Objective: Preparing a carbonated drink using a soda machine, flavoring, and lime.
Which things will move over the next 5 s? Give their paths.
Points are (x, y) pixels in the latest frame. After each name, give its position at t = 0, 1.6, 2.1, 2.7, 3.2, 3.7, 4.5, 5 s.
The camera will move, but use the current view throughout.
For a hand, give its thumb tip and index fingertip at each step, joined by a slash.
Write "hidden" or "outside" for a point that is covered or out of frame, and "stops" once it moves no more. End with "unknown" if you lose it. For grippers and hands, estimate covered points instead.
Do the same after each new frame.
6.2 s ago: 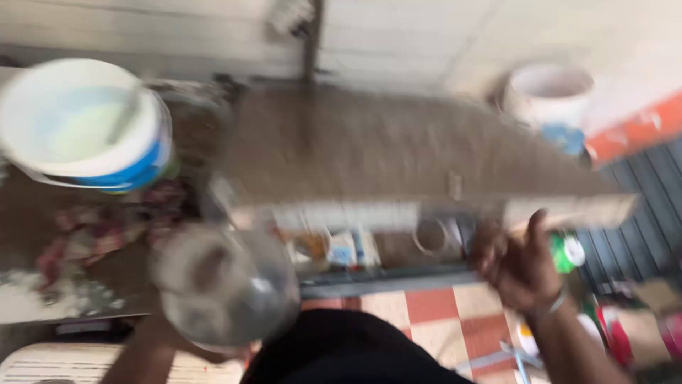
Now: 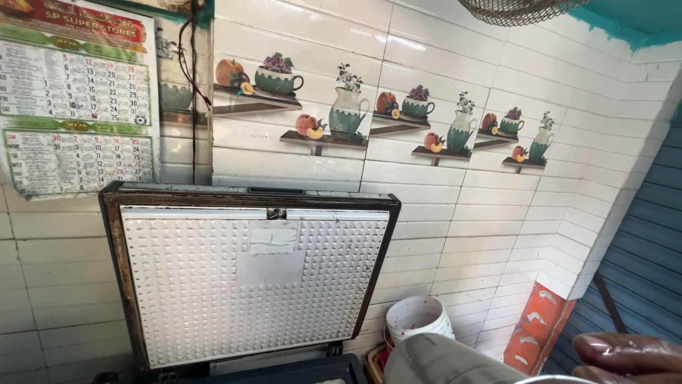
steel tumbler: hidden outside outside outside outside outside (378, 383) (370, 377)

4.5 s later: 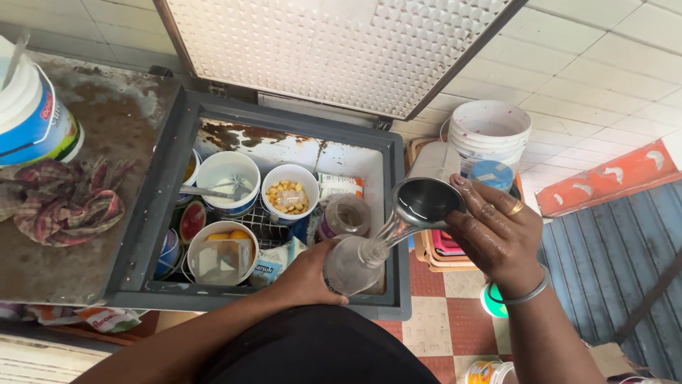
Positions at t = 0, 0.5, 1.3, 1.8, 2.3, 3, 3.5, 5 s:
clear plastic bottle with black base: (354, 266) (348, 267) (303, 261) (287, 260) (273, 260) (340, 247) (348, 250) (337, 251)
steel tumbler: (429, 188) (424, 179) (356, 262) hidden hidden (386, 205) (400, 189) (362, 222)
left hand: (344, 304)/(344, 238) (339, 307)/(340, 241) (309, 293)/(299, 238) unknown
right hand: (444, 220)/(455, 214) (440, 223)/(450, 228) (360, 271)/(363, 268) (342, 275)/(345, 275) (345, 276)/(346, 273) (390, 231)/(399, 217) (408, 216)/(419, 204) (366, 237)/(374, 232)

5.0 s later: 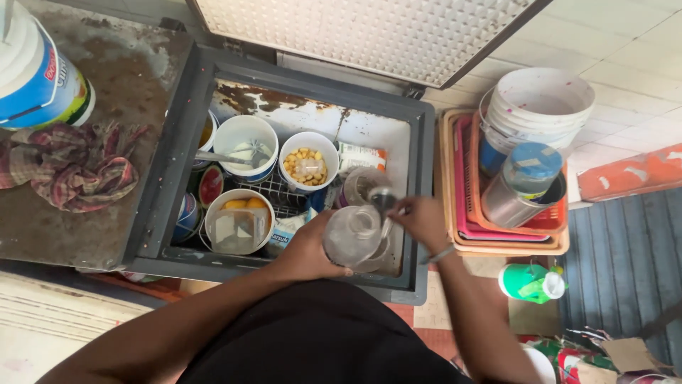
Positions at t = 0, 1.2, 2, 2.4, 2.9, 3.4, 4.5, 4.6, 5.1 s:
clear plastic bottle with black base: (353, 236) (281, 241) (363, 233) (374, 230) (375, 229) (374, 229) outside outside outside
steel tumbler: (383, 201) hidden (418, 185) (435, 170) (453, 153) (439, 160) hidden hidden hidden
left hand: (349, 273)/(344, 215) (293, 261)/(275, 212) (361, 267)/(353, 209) (367, 266)/(364, 209) (368, 265)/(363, 205) (367, 266)/(364, 206) outside outside outside
right hand: (386, 217)/(395, 212) (345, 249)/(348, 245) (419, 211)/(434, 199) (438, 202)/(456, 193) (461, 183)/(479, 183) (442, 190)/(459, 178) unknown

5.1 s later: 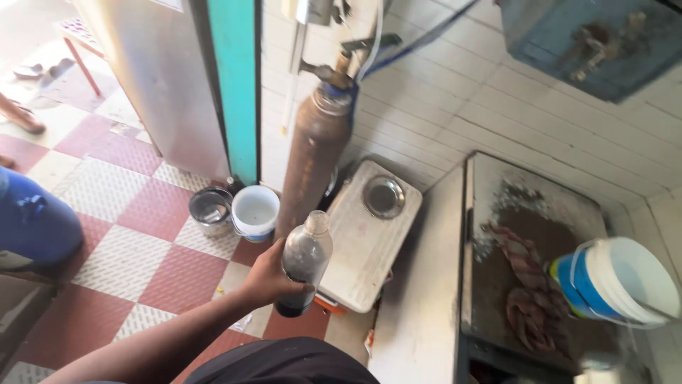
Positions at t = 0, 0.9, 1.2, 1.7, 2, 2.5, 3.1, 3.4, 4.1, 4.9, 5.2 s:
clear plastic bottle with black base: (304, 263) (284, 108) (292, 107) (299, 103) (297, 104) (296, 100) (293, 97) (279, 81) (284, 85) stops
left hand: (310, 288)/(298, 237) (299, 122)/(276, 90) (307, 122)/(273, 79) (307, 112)/(274, 75) (263, 120)/(294, 82) (265, 109)/(287, 76) (268, 94)/(313, 73) (282, 97)/(312, 80) outside outside outside

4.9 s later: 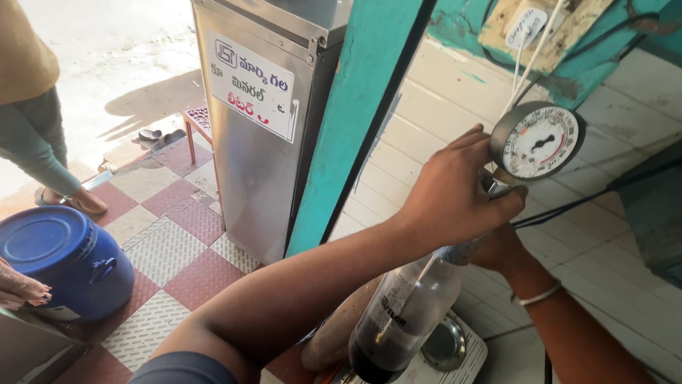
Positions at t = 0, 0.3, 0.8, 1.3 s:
right hand: (439, 239)/(447, 194) (438, 242)/(451, 188) (436, 246)/(448, 194) (462, 220)/(468, 184)

